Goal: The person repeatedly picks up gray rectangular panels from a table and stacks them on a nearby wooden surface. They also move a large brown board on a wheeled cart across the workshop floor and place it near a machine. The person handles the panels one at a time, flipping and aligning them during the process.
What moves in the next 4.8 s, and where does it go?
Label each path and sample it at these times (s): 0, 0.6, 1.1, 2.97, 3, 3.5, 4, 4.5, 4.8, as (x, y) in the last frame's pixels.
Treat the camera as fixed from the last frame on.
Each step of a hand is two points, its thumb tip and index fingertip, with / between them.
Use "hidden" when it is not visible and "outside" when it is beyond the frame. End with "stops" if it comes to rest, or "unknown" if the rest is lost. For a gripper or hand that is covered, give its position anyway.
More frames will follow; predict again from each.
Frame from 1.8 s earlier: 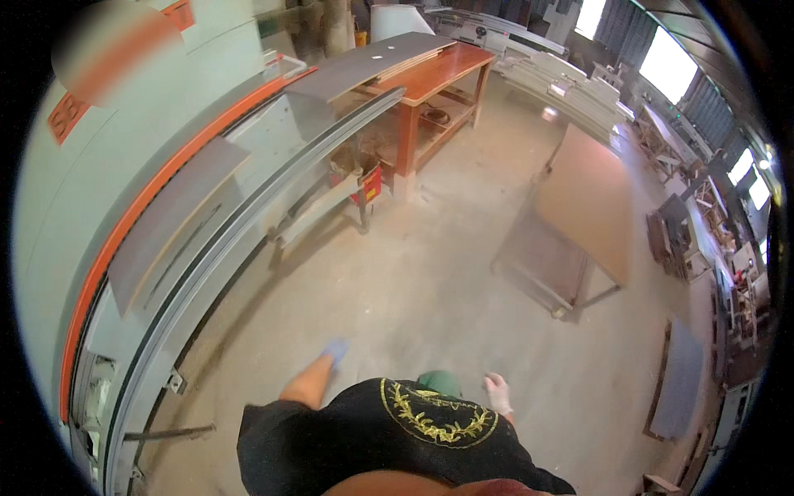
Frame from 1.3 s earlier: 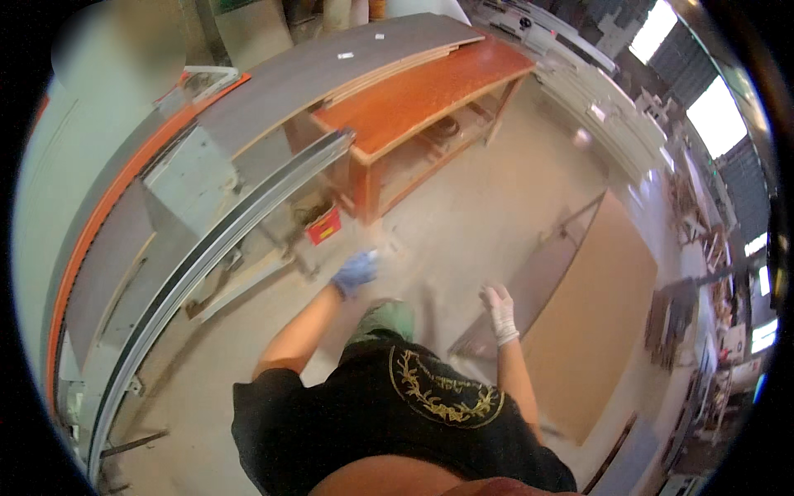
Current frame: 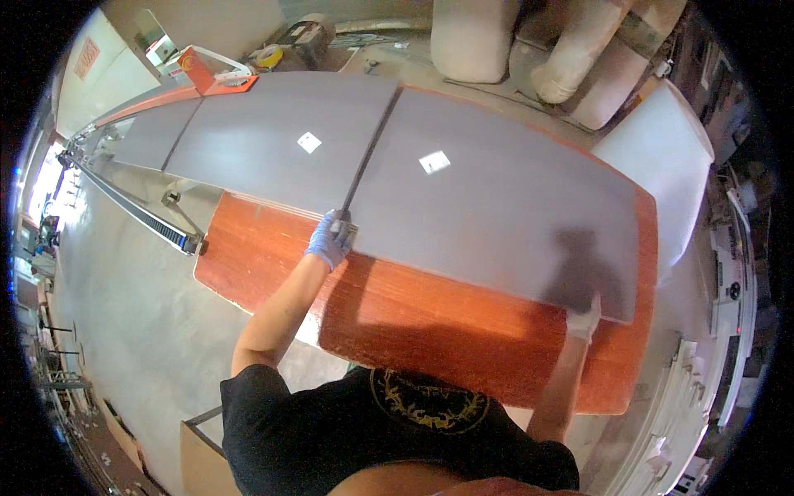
gray rectangular panel: (496, 198) (545, 301) (533, 372) (270, 457) (264, 461) (254, 480) stops
gray rectangular panel: (283, 136) (283, 136) (283, 136) (283, 136) (283, 136) (499, 166) (497, 182) (443, 251) (325, 314)
left hand: (333, 210)/(340, 214) (434, 320)/(433, 320) (412, 400)/(411, 394) (285, 480)/(275, 483) (285, 477)/(273, 480) (293, 414)/(279, 407) (388, 199)/(391, 199) (338, 298)/(340, 286) (267, 453)/(265, 430)
right hand: (599, 293)/(593, 280) (602, 382)/(597, 380) (589, 434)/(582, 431) (310, 442)/(316, 439) (305, 447)/(310, 444) (560, 264)/(563, 269) (569, 263)/(560, 254) (560, 333)/(550, 317) (533, 342)/(509, 320)

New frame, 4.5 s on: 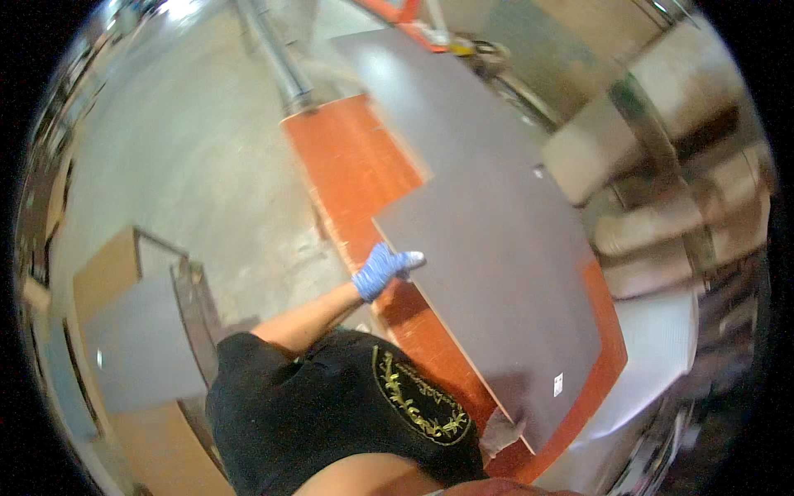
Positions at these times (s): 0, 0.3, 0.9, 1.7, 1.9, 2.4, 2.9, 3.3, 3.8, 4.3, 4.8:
gray rectangular panel: (496, 291) (321, 324) (154, 397) (129, 388) (132, 378) stops
gray rectangular panel: (416, 105) (416, 105) (416, 105) (416, 105) (416, 105) (416, 105) (466, 116) (454, 180) (486, 233) (365, 294) (216, 375)
left hand: (423, 257)/(419, 251) (223, 339)/(234, 315) (135, 469)/(143, 466) (225, 411)/(219, 420) (234, 406)/(229, 416) (213, 368)/(208, 365) (284, 319)/(281, 315) (392, 237)/(387, 231) (397, 219)/(402, 232) (303, 336)/(312, 341) (205, 416)/(209, 405)
right hand: (527, 416)/(526, 400) (529, 400)/(519, 374) (252, 464)/(246, 453) (332, 404)/(332, 396) (324, 406)/(324, 397) (472, 315)/(475, 306) (485, 219)/(470, 219) (526, 326)/(513, 322) (556, 388)/(550, 383) (561, 324)/(552, 324) (346, 290)/(341, 288)

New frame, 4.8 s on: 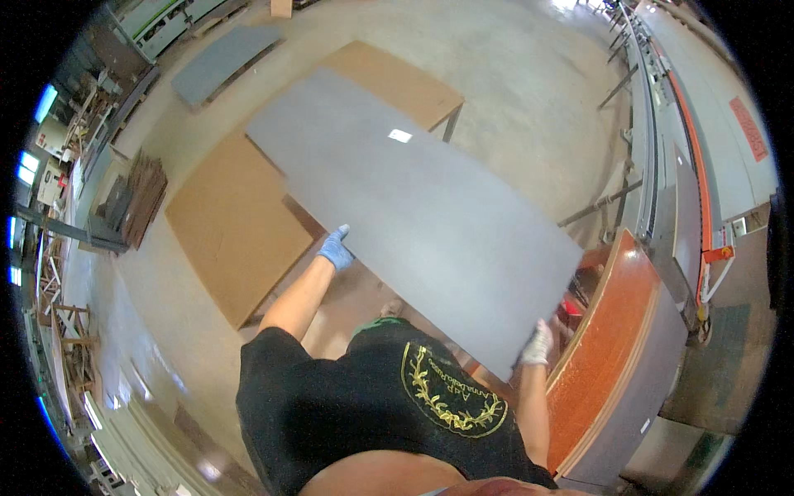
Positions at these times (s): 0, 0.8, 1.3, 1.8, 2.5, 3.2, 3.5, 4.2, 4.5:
gray rectangular panel: (428, 236) (380, 149) (384, 134) (428, 157) (428, 157) (428, 157) (428, 157) (428, 157) hidden
gray rectangular panel: (686, 223) (686, 223) (686, 223) (680, 295) (671, 354) (595, 439) (622, 368) (487, 264) (427, 205)
left hand: (348, 225)/(358, 225) (338, 210)/(346, 221) (361, 215)/(334, 210) (314, 241)/(286, 239) (454, 186)/(442, 166) (545, 342)/(538, 339) (546, 340)/(537, 343) (397, 243)/(389, 236) (411, 267)/(374, 258)
right hand: (542, 319)/(535, 313) (557, 369)/(552, 360) (628, 371)/(621, 364) (634, 342)/(626, 339) (589, 388)/(588, 387) outside outside (542, 321)/(535, 319) (518, 341)/(509, 338)

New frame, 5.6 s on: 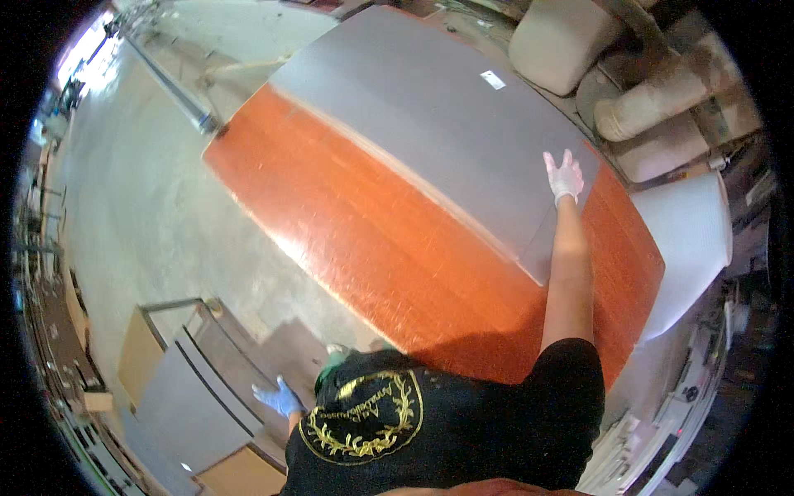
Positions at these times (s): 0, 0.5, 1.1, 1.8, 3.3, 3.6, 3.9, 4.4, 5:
stack of gray panels: (434, 130) (477, 125) (470, 268) (353, 276) (393, 387) (359, 405) (340, 427) (291, 426) (205, 432)
left hand: (280, 377)/(252, 384) (259, 379)/(228, 377) (323, 303)/(319, 287) (246, 316)/(259, 303) (347, 320)/(362, 305) (359, 382)/(370, 363) (362, 383)/(363, 359) (318, 422)/(322, 397) (217, 482)/(227, 471)
right hand: (546, 157)/(569, 152) (568, 136)/(575, 144) (555, 238)/(552, 243) (478, 350)/(477, 336) (544, 247)/(555, 245) (526, 239)/(534, 238) (519, 240)/(526, 213) (348, 268)/(363, 248) (153, 398)/(153, 379)

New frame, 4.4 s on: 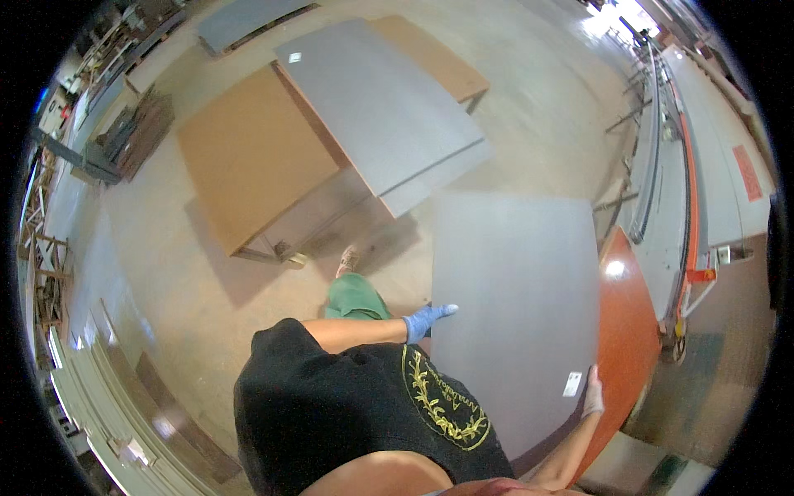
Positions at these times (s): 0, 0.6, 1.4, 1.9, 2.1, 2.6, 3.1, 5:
stack of gray panels: (515, 310) (374, 103) (356, 70) (371, 64) (373, 73) (374, 78) (381, 69) (400, 63)
left hand: (455, 307)/(459, 307) (317, 102)/(316, 118) (325, 118)/(310, 119) (367, 157)/(371, 131) (344, 152)/(339, 123) (327, 137)/(325, 153) (313, 128)/(317, 146) (438, 143)/(430, 117)
right hand: (597, 364)/(585, 363) (469, 97)/(478, 105) (384, 201)/(404, 185) (435, 303)/(439, 307) (450, 328)/(454, 328) (473, 240)/(470, 240) (425, 119)/(435, 115) (563, 323)/(572, 326)

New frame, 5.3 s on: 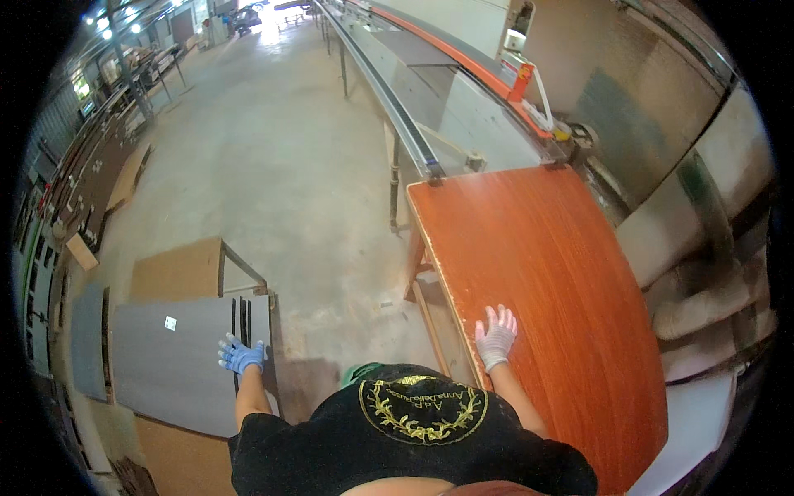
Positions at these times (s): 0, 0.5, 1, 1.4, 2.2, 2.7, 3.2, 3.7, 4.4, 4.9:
narrow gray panel: (412, 47) (412, 47) (412, 47) (412, 47) (412, 47) (460, 119) (478, 133) (481, 136) (501, 171) (512, 190)
left hand: (262, 344)/(231, 334) (371, 266)/(354, 247) (425, 193)/(418, 187) (430, 174)/(434, 179) (442, 136)/(432, 144) (457, 159)/(456, 163) (478, 184)/(478, 191) (499, 220)/(500, 225) (470, 164)/(474, 172) (474, 173)/(479, 180)
right hand: (480, 324)/(492, 309) (478, 331)/(489, 318) (518, 378)/(530, 371) (514, 393)/(523, 389) (492, 382)/(504, 378) (494, 380)/(505, 377) (515, 324)/(526, 322) (520, 216)/(512, 216) (553, 259)/(541, 258) (568, 299)/(559, 298)

